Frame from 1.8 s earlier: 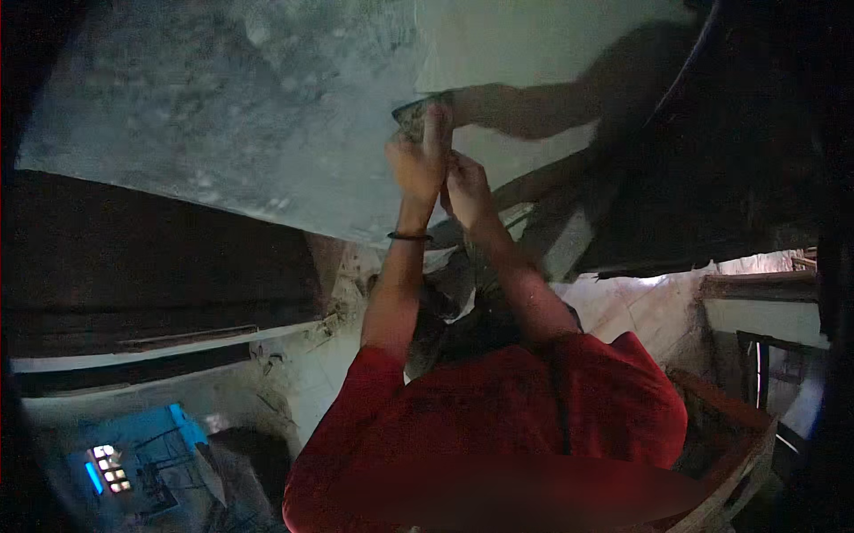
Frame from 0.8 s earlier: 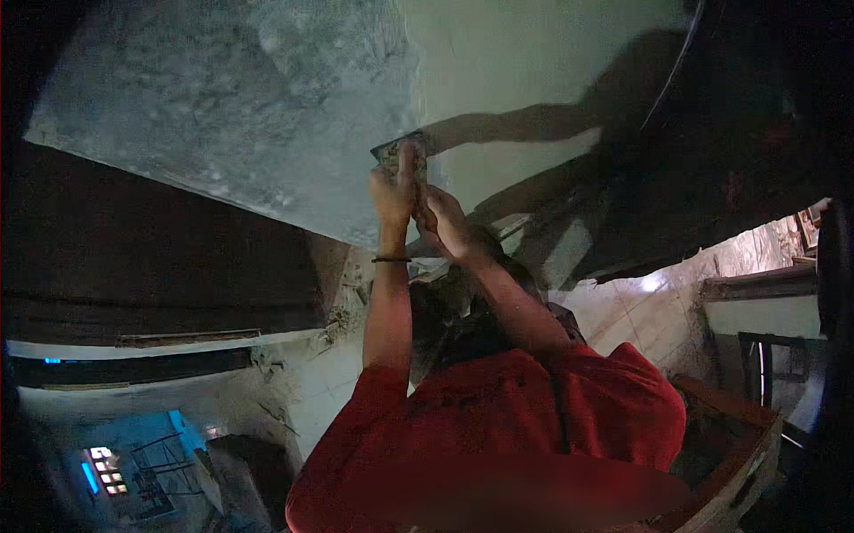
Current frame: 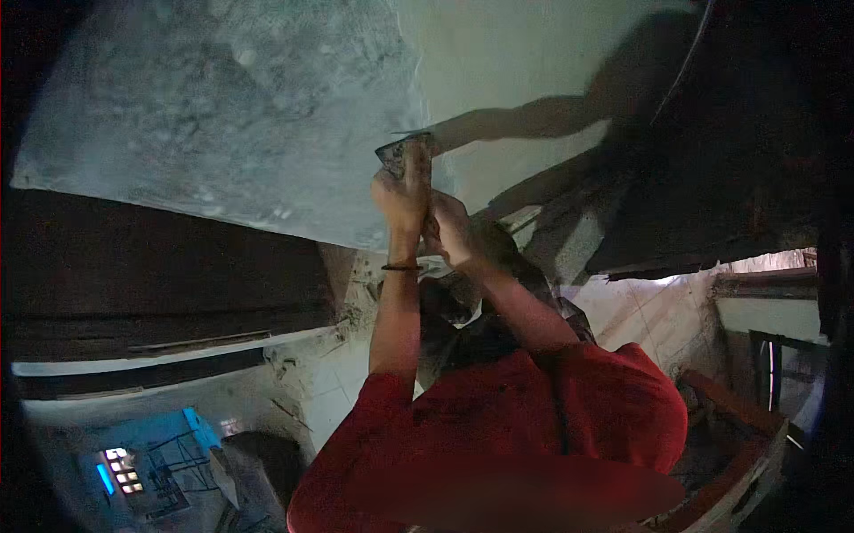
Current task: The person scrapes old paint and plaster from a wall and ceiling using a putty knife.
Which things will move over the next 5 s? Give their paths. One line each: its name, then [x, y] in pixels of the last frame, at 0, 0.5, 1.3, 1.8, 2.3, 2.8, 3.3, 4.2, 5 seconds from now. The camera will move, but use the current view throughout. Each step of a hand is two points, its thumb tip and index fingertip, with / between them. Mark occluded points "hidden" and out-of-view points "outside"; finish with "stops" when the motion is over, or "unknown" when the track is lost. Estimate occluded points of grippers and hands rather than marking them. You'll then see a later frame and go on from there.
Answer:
putty knife with wooden handle: [412, 171] [422, 155] [421, 151] [386, 218] [378, 240] [367, 260] [297, 336] [294, 341] [316, 318]
left hand: [412, 149]/[409, 167] [425, 124]/[417, 144] [419, 132]/[423, 163] [365, 198]/[363, 188] [367, 229]/[348, 210] [333, 241]/[344, 242] [256, 337]/[256, 328] [282, 350]/[256, 335] [291, 305]/[287, 308]
right hand: [433, 187]/[417, 204] [438, 169]/[422, 182] [442, 170]/[427, 182] [415, 245]/[409, 183] [409, 299]/[375, 294] [412, 325]/[372, 328] [413, 318]/[413, 318] [446, 260]/[444, 264] [444, 337]/[427, 346]

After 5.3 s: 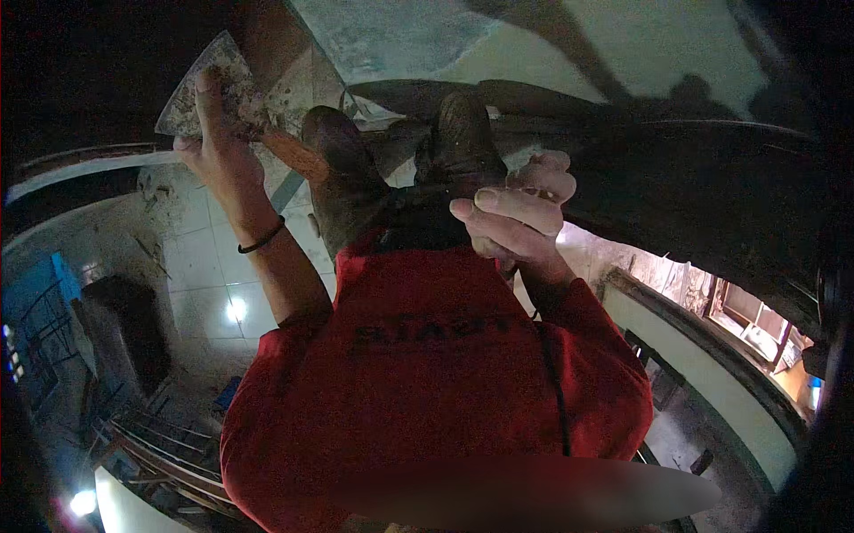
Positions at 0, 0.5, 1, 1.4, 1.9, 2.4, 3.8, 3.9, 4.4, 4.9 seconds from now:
putty knife with wooden handle: [244, 119] [326, 109] [386, 87] outside [636, 9] [643, 19] [502, 65] [459, 95] [441, 81] [452, 53]
left hand: [213, 84]/[199, 100] [307, 67]/[322, 70] [357, 61]/[366, 64] [361, 85]/[367, 89] [347, 80]/[354, 87] [351, 84]/[358, 92] [427, 117]/[424, 111] [424, 137]/[425, 132] [379, 130]/[377, 123] [382, 102]/[374, 88]
right hand: [445, 208]/[447, 213] [446, 144]/[443, 125] [422, 126]/[403, 126] [562, 43]/[557, 27] [605, 35]/[611, 26] [606, 48]/[618, 38] [502, 106]/[489, 96] [475, 133]/[459, 129] [475, 112]/[455, 111] [488, 85]/[466, 86]

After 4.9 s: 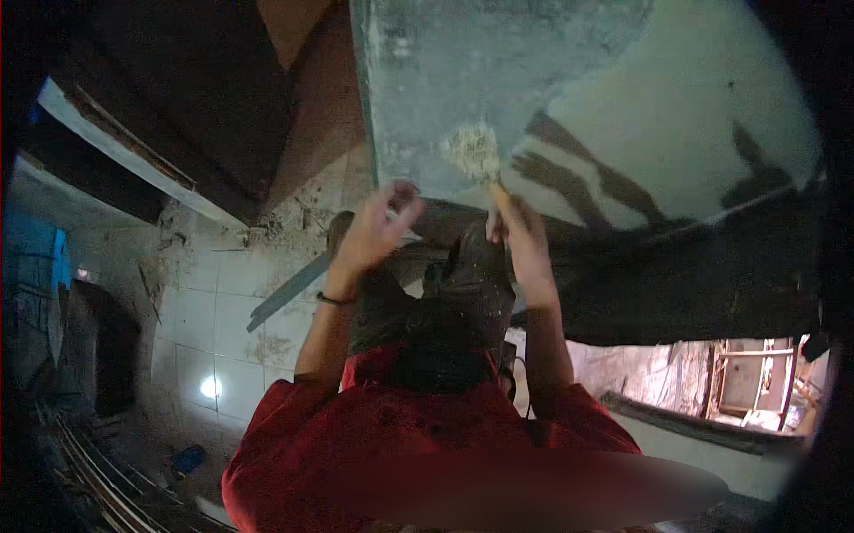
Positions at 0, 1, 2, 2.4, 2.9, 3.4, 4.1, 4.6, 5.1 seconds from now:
putty knife with wooden handle: [483, 168] [482, 121] [482, 125] [500, 138] [506, 129] [502, 146] [528, 136] [532, 134] [526, 139]
left hand: [421, 201]/[415, 190] [430, 167]/[433, 154] [407, 160]/[423, 150] [418, 165]/[429, 159] [417, 180]/[428, 175] [402, 185]/[413, 181] [402, 182]/[411, 177] [408, 184]/[415, 176] [399, 181]/[409, 175]
right hand: [509, 196]/[489, 199] [473, 146]/[456, 139] [489, 162]/[467, 157] [489, 167]/[477, 153] [511, 142]/[493, 164] [501, 155]/[485, 176] [533, 151]/[510, 168] [535, 152]/[511, 175] [528, 155]/[505, 173]

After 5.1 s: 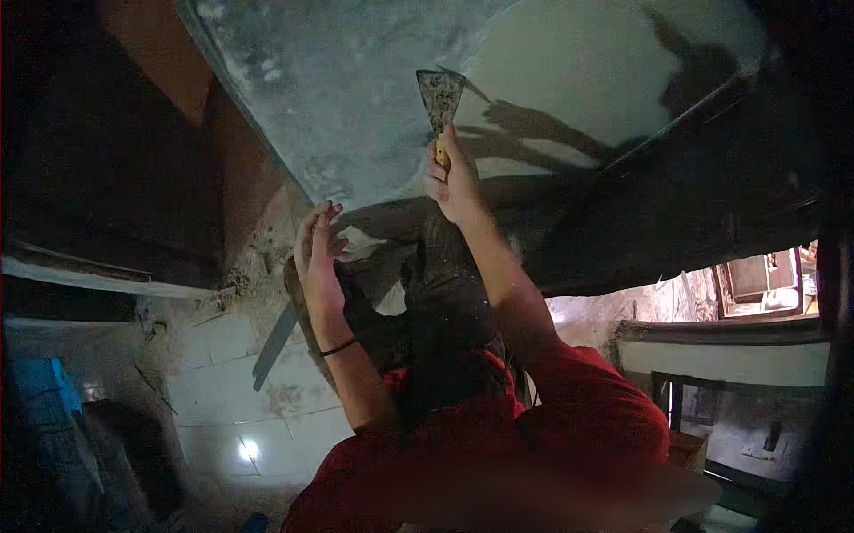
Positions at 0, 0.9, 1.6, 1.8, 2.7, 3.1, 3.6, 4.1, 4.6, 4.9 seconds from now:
putty knife with wooden handle: [440, 112] [429, 118] [434, 122] [441, 114] [445, 104] [425, 119] [417, 117] [436, 104] [442, 109] [425, 119]
left hand: [318, 217]/[328, 203] [327, 208]/[334, 194] stops

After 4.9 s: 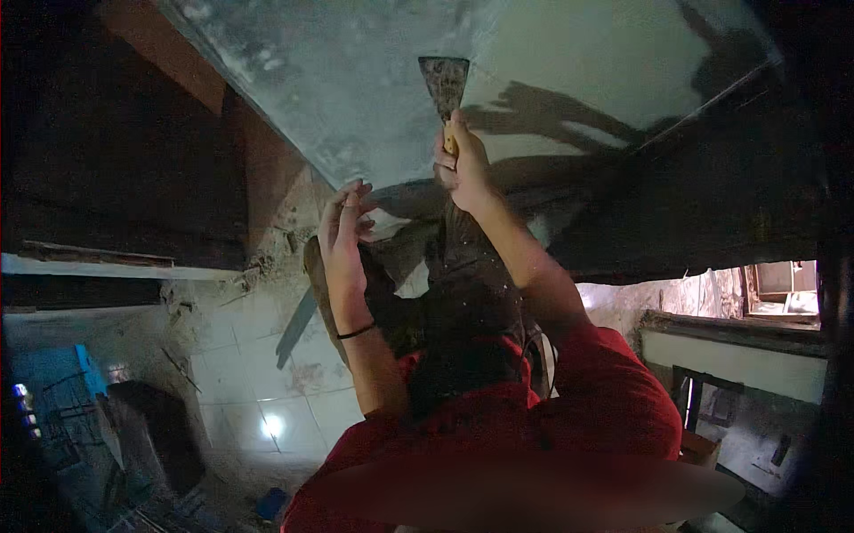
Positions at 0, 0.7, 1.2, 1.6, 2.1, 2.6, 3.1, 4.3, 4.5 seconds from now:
putty knife with wooden handle: [446, 101] [492, 59] [424, 111] [443, 182] [477, 139] [369, 132] [164, 287] [368, 189] [430, 137]
left hand: [350, 195]/[357, 180] [366, 182]/[375, 173] [379, 183]/[383, 164] [410, 187]/[422, 201] [429, 176]/[440, 173] [323, 202]/[346, 199] [163, 297]/[170, 286] [341, 196]/[357, 207] [375, 182]/[387, 172]
right hand: [461, 113]/[443, 143] [499, 76]/[479, 106] [440, 119]/[434, 143] [450, 197]/[444, 208] [509, 269]/[510, 271] [439, 234]/[440, 233] [478, 250]/[479, 248] [364, 230]/[359, 204] [433, 164]/[433, 136]

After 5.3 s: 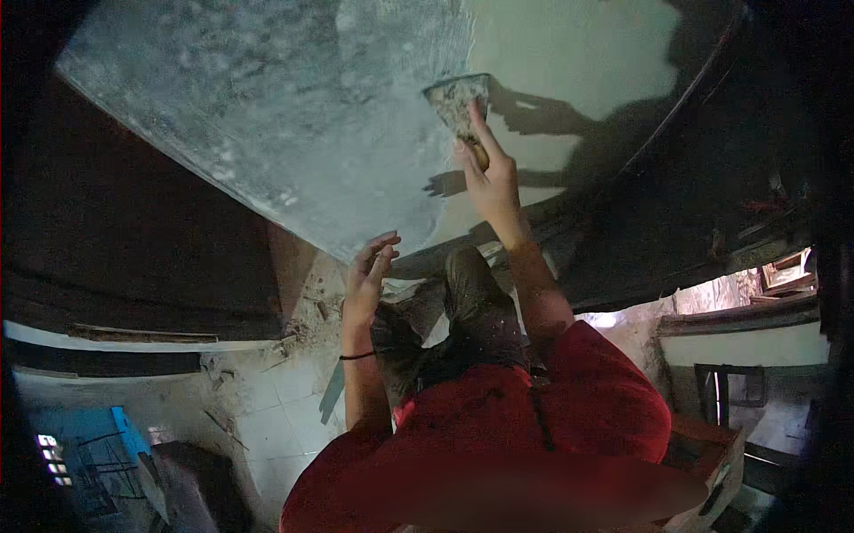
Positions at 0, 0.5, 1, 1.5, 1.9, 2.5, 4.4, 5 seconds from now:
putty knife with wooden handle: [464, 120] [434, 155] [454, 127] [437, 153] [448, 132] [444, 130] [450, 126] [468, 123]
right hand: [452, 155]/[467, 115] [436, 173]/[449, 132] [438, 155]/[456, 119] [435, 166]/[451, 129] [435, 160]/[448, 124] [433, 156]/[446, 121] [434, 162]/[448, 106] [461, 157]/[466, 100]

